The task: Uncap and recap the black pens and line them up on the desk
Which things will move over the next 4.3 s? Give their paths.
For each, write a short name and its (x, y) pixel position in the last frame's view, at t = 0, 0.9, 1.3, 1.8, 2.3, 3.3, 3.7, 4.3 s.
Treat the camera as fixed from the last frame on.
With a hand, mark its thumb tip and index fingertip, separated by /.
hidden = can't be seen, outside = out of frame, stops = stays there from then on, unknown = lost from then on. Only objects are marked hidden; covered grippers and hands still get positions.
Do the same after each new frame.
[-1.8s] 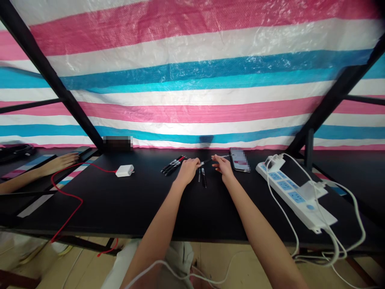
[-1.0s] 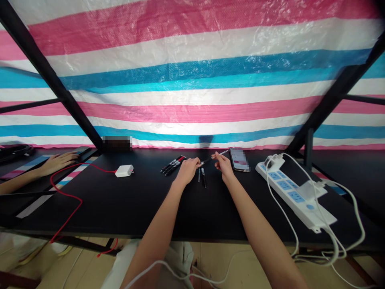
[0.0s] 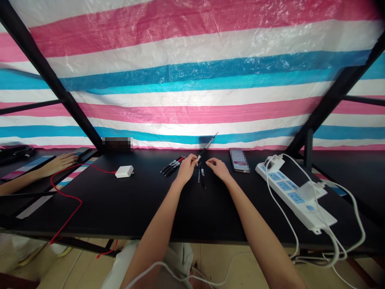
black pen: (202, 153) (188, 163) hidden hidden hidden hidden hidden hidden
black pen: (203, 177) (203, 177) (203, 177) (196, 175) (197, 165) (202, 162) (202, 161) (203, 165)
thin pen refill: (199, 175) (199, 175) (199, 175) hidden hidden (215, 159) (216, 158) (218, 157)
left hand: (197, 160)/(198, 161) (185, 166)/(184, 163) (188, 164)/(187, 161) (198, 173)/(194, 172) (196, 167)/(194, 169) (200, 165)/(199, 169) stops
right hand: (207, 163)/(206, 163) (203, 171)/(203, 169) (202, 172)/(202, 171) (200, 172)/(200, 171) (201, 168)/(200, 170) (219, 154)/(217, 157) (221, 153)/(218, 156) (215, 156)/(213, 159)

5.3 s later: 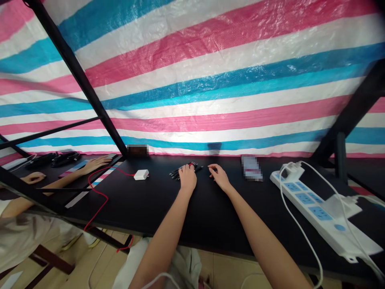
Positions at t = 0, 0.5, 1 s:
left hand: (193, 171)/(194, 169) (200, 171)/(203, 158) (208, 176)/(214, 167)
right hand: (210, 169)/(209, 167) (207, 174)/(202, 164) (206, 177)/(193, 170)

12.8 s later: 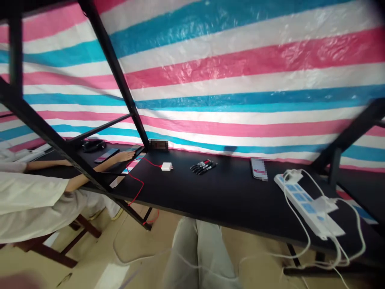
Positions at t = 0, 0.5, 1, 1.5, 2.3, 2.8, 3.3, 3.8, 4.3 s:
black pen: hidden hidden hidden hidden (222, 165) (214, 165) (218, 170) (216, 169) (219, 172)

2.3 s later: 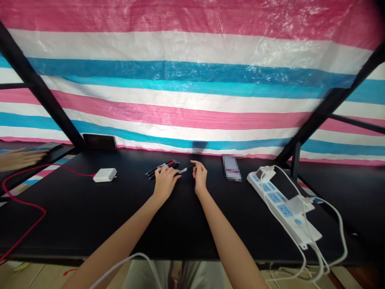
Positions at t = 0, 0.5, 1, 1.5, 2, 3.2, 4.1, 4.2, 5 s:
black pen: hidden hidden hidden hidden hidden hidden (178, 169) (178, 169) (177, 180)
black pen: (183, 170) (164, 171) (171, 179) (167, 175) (174, 182) stops
thin pen refill: hidden hidden hidden hidden hidden hidden hidden (192, 164) (188, 178)
thin pen refill: hidden (197, 177) (190, 172) hidden hidden hidden (185, 179) stops
left hand: (180, 174)/(180, 172) (177, 175)/(172, 178) (185, 183)/(179, 185) (181, 179)/(178, 183) (164, 172)/(161, 168) (162, 172)/(162, 173) (174, 173)/(175, 171) (173, 173)/(173, 171) (176, 175)/(171, 180)
right hand: (197, 162)/(191, 161) (210, 161)/(203, 164) (190, 170)/(192, 163) (188, 172)/(187, 167) (183, 173)/(182, 170) (185, 173)/(183, 169) (193, 162)/(189, 160) (203, 160)/(198, 160) (192, 170)/(193, 163)

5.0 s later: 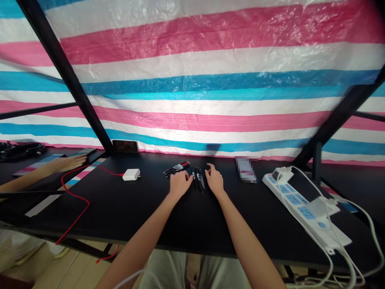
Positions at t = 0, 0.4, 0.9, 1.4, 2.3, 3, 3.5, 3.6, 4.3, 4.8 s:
black pen: (195, 179) (199, 180) (200, 173) stops
thin pen refill: hidden hidden hidden hidden hidden (209, 161) (221, 160) (223, 166) (210, 170) hidden
left hand: (192, 176)/(188, 180) (199, 174)/(194, 178) (201, 165)/(198, 167) (189, 162)/(186, 158) (200, 166)/(196, 165) (198, 165)/(197, 164) (197, 164)/(196, 165) (196, 163)/(195, 164) (199, 167)/(196, 168) (199, 168)/(198, 167)
right hand: (207, 171)/(207, 165) (202, 173)/(201, 167) (204, 167)/(203, 161) (205, 167)/(203, 162) (206, 160)/(202, 163) (213, 157)/(208, 156) (237, 160)/(229, 158) (238, 160)/(230, 158) (211, 165)/(211, 160) (209, 167)/(208, 161)

